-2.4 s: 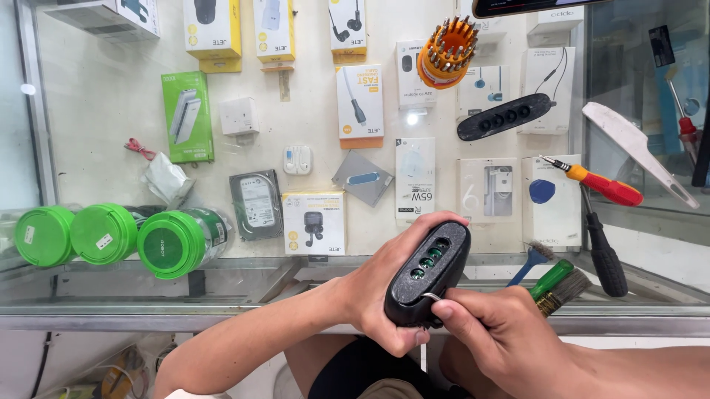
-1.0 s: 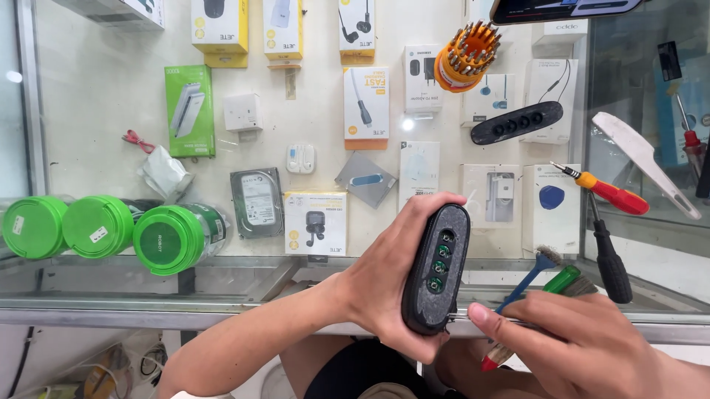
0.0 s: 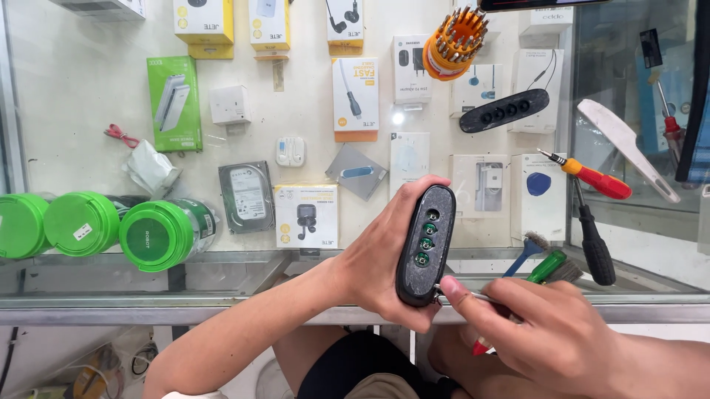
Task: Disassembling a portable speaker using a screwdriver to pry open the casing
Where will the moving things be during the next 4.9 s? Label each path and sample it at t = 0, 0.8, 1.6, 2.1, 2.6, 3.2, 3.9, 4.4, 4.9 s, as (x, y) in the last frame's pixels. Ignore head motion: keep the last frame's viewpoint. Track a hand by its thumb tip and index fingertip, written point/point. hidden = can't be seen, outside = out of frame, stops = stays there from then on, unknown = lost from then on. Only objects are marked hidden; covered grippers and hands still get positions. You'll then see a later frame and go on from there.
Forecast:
black oval portable speaker: (426, 245) (423, 240) (418, 234) (418, 232) (434, 260) (426, 282) (409, 261) (442, 247) (450, 251)
curved metal tweezers: (479, 297) (461, 287) (439, 281) (435, 279) (468, 297) (490, 306) (541, 303) (519, 256) (494, 252)
left hand: (434, 304)/(446, 186) (433, 299)/(442, 183) (428, 289)/(437, 175) (427, 288)/(436, 174) (418, 321)/(468, 215) (418, 335)/(448, 258) (372, 315)/(460, 230) (455, 311)/(453, 175) (461, 316)/(455, 194)
right hand: (463, 316)/(454, 283) (471, 293)/(497, 308) (455, 285)/(470, 311) (452, 283)/(462, 308) (482, 301)/(502, 308) (495, 314)/(530, 301) (558, 320)/(566, 283) (541, 269)/(531, 243) (511, 266)/(516, 252)

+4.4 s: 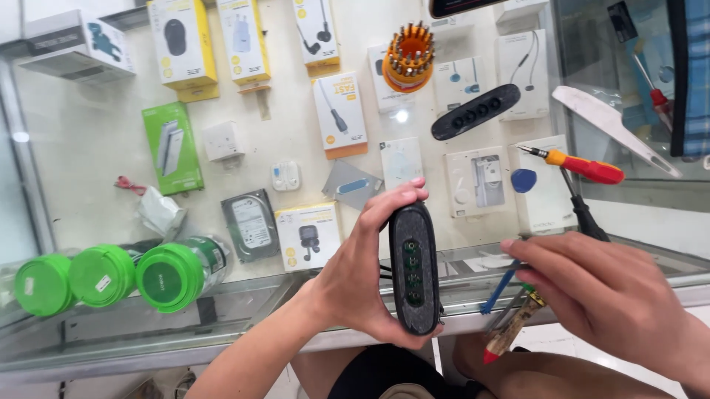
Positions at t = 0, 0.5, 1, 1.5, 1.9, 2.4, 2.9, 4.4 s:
black oval portable speaker: (414, 269) (429, 268) (428, 266) (428, 264) (429, 265) (427, 262) (425, 267) (410, 262)
curved metal tweezers: (501, 264) (476, 262) (471, 258) (474, 252) (471, 252) (458, 256) (456, 257) hidden
left hand: (439, 331)/(411, 198) (451, 333)/(424, 211) (453, 326)/(421, 209) (455, 324)/(420, 206) (458, 324)/(420, 201) (461, 295)/(408, 201) (461, 302)/(407, 205) (431, 323)/(397, 190)
right hand: (526, 275)/(512, 249) (494, 276)/(497, 261) (499, 273)/(488, 255) (498, 260)/(495, 250) (506, 273)/(492, 251) (476, 288)/(473, 257) (469, 260)/(471, 258) (633, 134)/(651, 119)

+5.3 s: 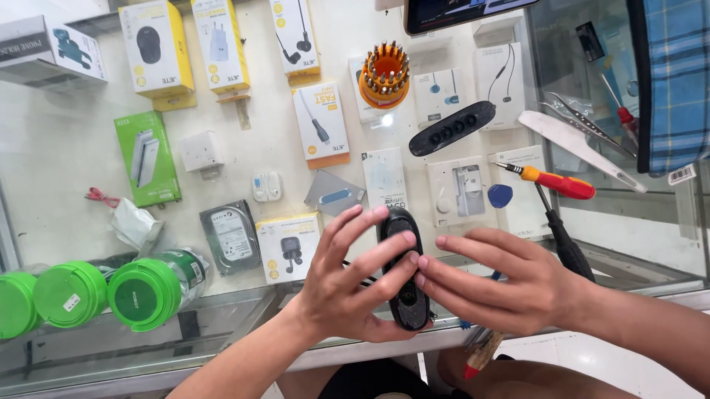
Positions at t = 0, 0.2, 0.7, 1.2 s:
left hand: (421, 327)/(415, 263) (414, 314)/(414, 279) (406, 294)/(420, 295) (406, 291)/(417, 291)

